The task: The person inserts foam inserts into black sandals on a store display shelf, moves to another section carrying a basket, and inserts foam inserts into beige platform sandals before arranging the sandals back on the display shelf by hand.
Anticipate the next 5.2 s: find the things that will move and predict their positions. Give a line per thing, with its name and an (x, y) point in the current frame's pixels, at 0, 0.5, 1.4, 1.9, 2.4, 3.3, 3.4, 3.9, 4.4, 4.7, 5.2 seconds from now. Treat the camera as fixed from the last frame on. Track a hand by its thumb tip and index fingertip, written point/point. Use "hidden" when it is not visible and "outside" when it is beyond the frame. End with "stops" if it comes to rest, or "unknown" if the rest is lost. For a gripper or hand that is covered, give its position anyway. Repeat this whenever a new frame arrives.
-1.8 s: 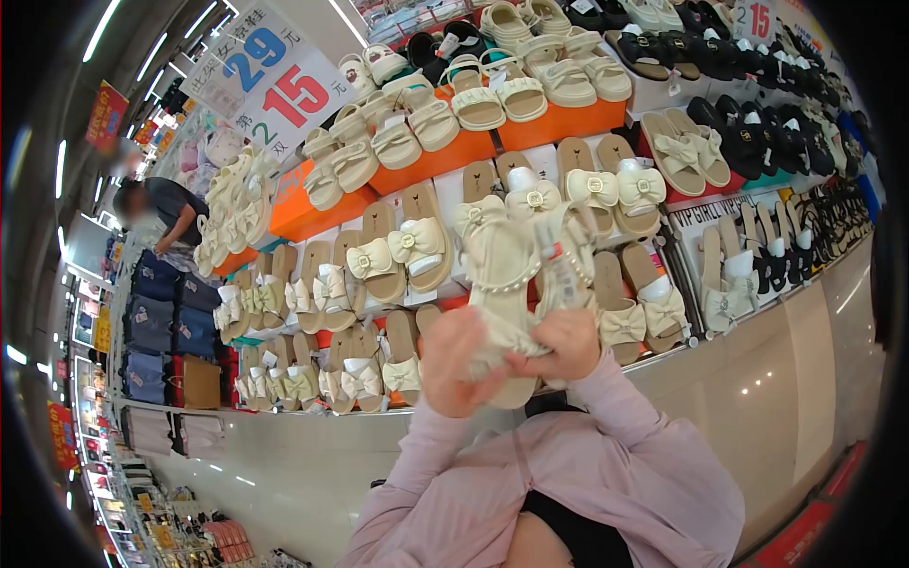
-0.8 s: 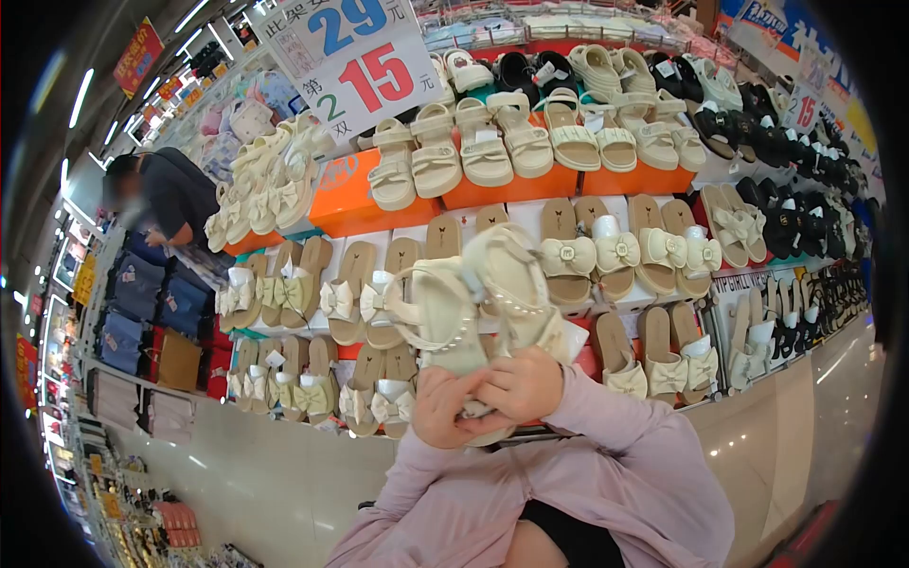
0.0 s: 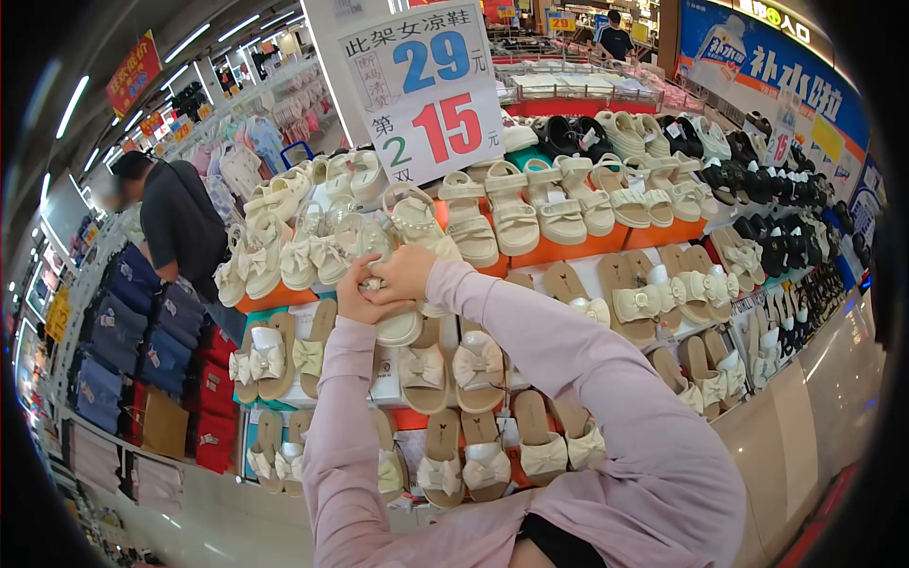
cream pearl-strap sandal: (384, 281) (387, 273) (377, 242) (373, 239) (378, 238) (431, 248) (431, 248) hidden hidden hidden hidden
cream pearl-strap sandal: (423, 234) (420, 255) (414, 229) (414, 227) (413, 232) (457, 242) (457, 242) hidden hidden hidden hidden
white foam insert: (637, 377) (637, 377) (637, 377) (637, 377) (637, 377) (622, 384) (619, 387) (640, 372) (660, 410) (646, 425) (660, 399)
left hand: (408, 304)/(376, 254) (404, 297)/(386, 262) (389, 259)/(382, 232) (373, 254)/(366, 225) (377, 258)/(378, 232) (548, 422)/(537, 396) (576, 431)/(565, 404) (590, 445)/(584, 423) (623, 425)/(615, 397) (656, 430)/(649, 394) (664, 417)/(651, 397)
right hand: (370, 300)/(382, 277) (389, 293)/(376, 246) (420, 218)/(413, 203) (418, 218)/(419, 211) (420, 239)/(415, 223) (638, 395)/(650, 369) (632, 403)/(645, 366) (648, 377)/(660, 354) (680, 400)/(674, 373) (669, 416)/(661, 376) (687, 397)/(682, 377)

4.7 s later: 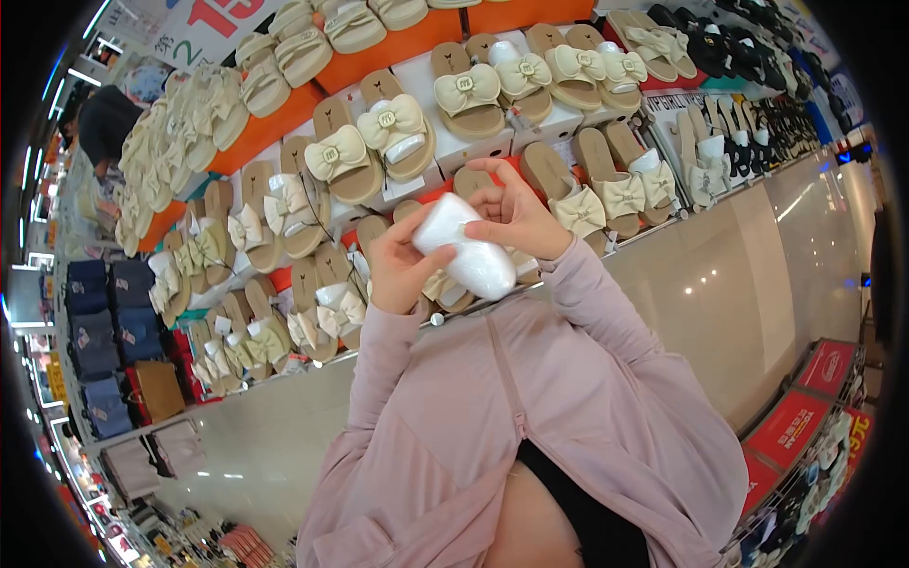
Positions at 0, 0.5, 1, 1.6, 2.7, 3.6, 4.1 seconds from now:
white foam insert: (464, 247) (498, 201) (663, 128) (616, 160) (633, 145) (642, 25) (625, 31)
left hand: (457, 256)/(443, 203) (484, 235)/(455, 207) (572, 214)/(557, 185) (603, 203)/(603, 182) (614, 194)/(600, 142) (575, 80)/(553, 74) (538, 57)/(516, 23)
right hand: (469, 235)/(467, 175) (507, 205)/(508, 175) (654, 132)/(656, 120) (597, 174)/(601, 157) (618, 145)/(632, 136) (632, 25)/(648, 20) (606, 37)/(626, 22)

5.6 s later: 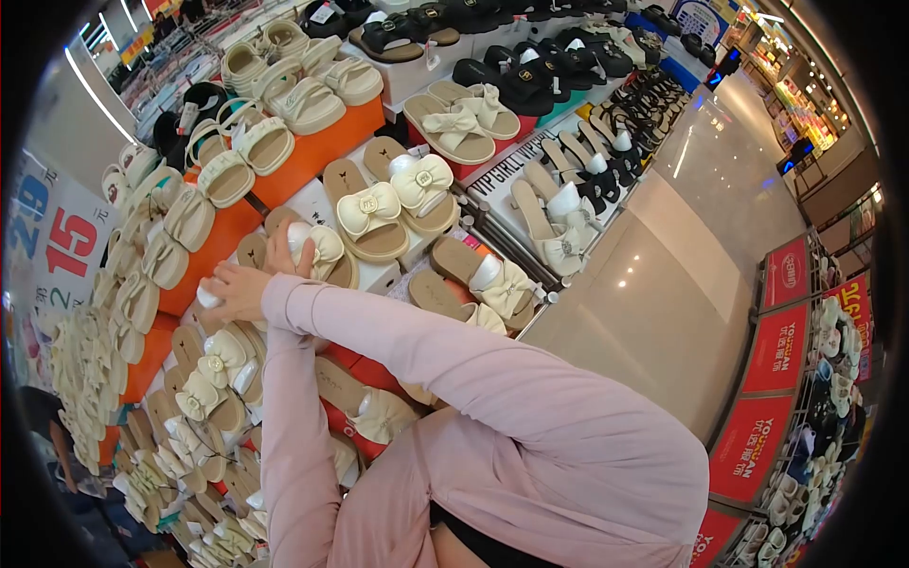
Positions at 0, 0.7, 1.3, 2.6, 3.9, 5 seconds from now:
white foam insert: (212, 293) (223, 283) (238, 274) (227, 280) (246, 262) (246, 262)
cream bow slide sandal: (288, 467) (288, 467) (288, 467) (288, 467) (285, 477) (272, 495)
cream bow slide sandal with foam insert: (313, 445) (313, 445) (313, 445) (313, 445) (318, 448) (385, 401)
left hand: (311, 241)/(288, 217) (307, 244)/(281, 222) (308, 251)/(281, 230) (289, 474)/(269, 475) (329, 502)/(283, 487) (250, 527)/(248, 488)
right hand: (224, 311)/(204, 313) (235, 310)/(215, 287) (244, 277)/(218, 260) (223, 286)/(208, 283) (353, 484)/(312, 456) (392, 456)/(380, 403)

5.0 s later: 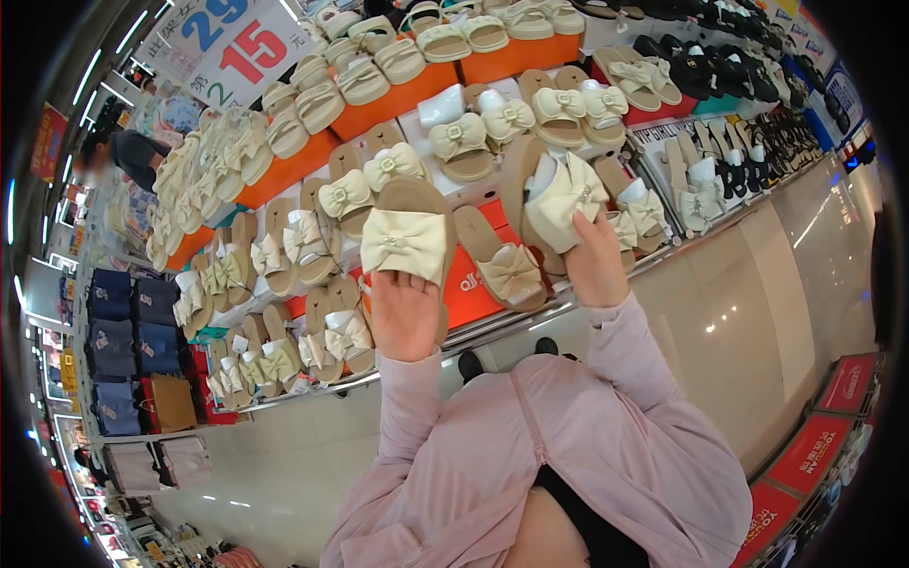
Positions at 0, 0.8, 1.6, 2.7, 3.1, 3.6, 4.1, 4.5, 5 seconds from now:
cream bow slide sandal: (409, 256) (519, 217) (515, 222) (633, 173) (577, 150) (542, 112) (516, 117) stops
cream bow slide sandal with foam insert: (558, 206) (590, 208) (440, 272) (564, 203) (509, 173) (477, 136) (467, 149) stops
left hand: (368, 274)/(387, 243) (516, 220)/(529, 219) (420, 265)/(390, 251) (566, 198)/(542, 175) (514, 169)/(488, 149) (481, 135)/(456, 117) (461, 149)/(439, 141) stops
right hand: (570, 218)/(568, 186) (596, 240)/(593, 197) (511, 214)/(521, 198) (643, 162)/(642, 132) (597, 141)/(593, 107) (567, 109)/(562, 74) (523, 143)/(532, 94) (503, 133)/(521, 77) (506, 123)/(500, 82)

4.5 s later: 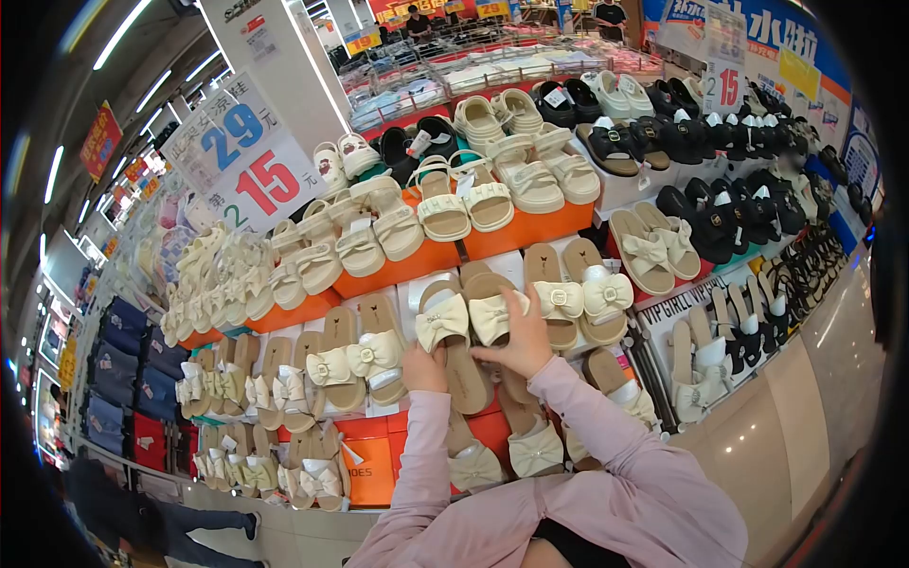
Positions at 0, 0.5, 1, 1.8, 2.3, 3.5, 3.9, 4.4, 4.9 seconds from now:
cream bow slide sandal: (496, 324) (496, 320) (493, 316) (494, 319) (495, 318) (494, 324) (494, 324) (504, 340) (532, 358)
cream bow slide sandal with foam insert: (450, 342) (450, 344) (460, 366) (460, 366) (462, 366) (417, 417) stops
left hand: (442, 345)/(427, 338) (441, 348)/(423, 335) (468, 375)/(452, 330) (489, 367)/(450, 333) (484, 383)/(454, 331) (374, 404)/(394, 344) (379, 359)/(404, 332) (358, 426)/(388, 343) (374, 431)/(393, 343)
right hand: (477, 352)/(506, 286) (487, 331)/(485, 287) (490, 335)/(484, 299) (492, 337)/(484, 299) (492, 338)/(486, 298) (494, 344)/(487, 306) (489, 348)/(485, 307) (508, 324)/(515, 291) (556, 309)/(528, 298)

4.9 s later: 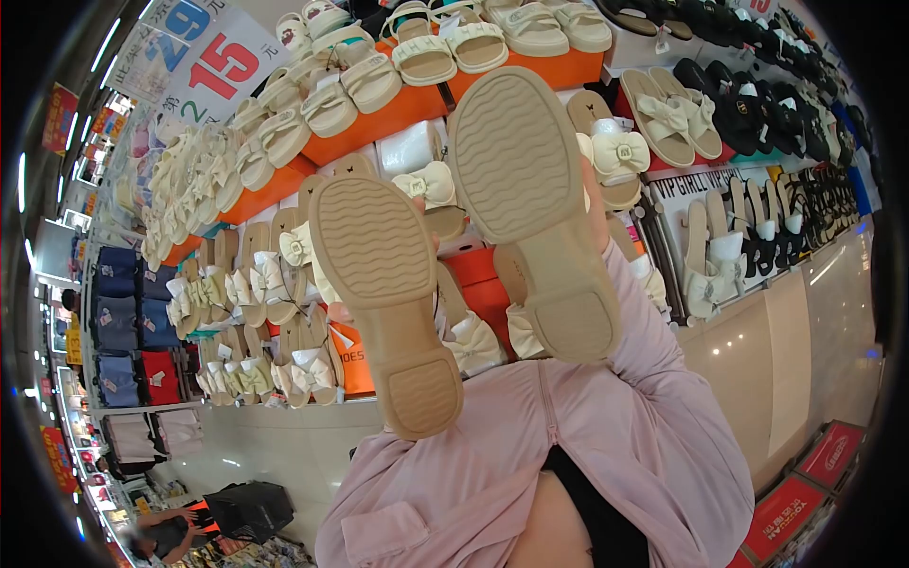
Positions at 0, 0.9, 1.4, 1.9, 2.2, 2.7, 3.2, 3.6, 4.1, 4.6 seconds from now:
cream bow slide sandal: (537, 213) (519, 245) (516, 257) (449, 323) (372, 363) (378, 354) (381, 355) (393, 341) (290, 366) (347, 375)
cream bow slide sandal with foam insert: (386, 301) (416, 298) (426, 300) (385, 368) (336, 375) (359, 365) (355, 373) (369, 366) (329, 407) (381, 373)
left hand: (336, 319)/(356, 199) (383, 311)/(387, 214) (388, 327)/(380, 236) (390, 387)/(335, 313) (354, 380)/(306, 345) (367, 359)/(335, 332) (301, 371)/(278, 363) (321, 362)/(292, 345) stops
right hand: (568, 153)/(531, 137) (554, 173)/(511, 161) (551, 175)/(502, 168) (441, 274)/(437, 238) (356, 335)/(367, 300) (360, 339)/(369, 315) (365, 378)/(390, 344) (372, 348)/(384, 341) (316, 380)/(307, 375) (358, 364)/(353, 358)

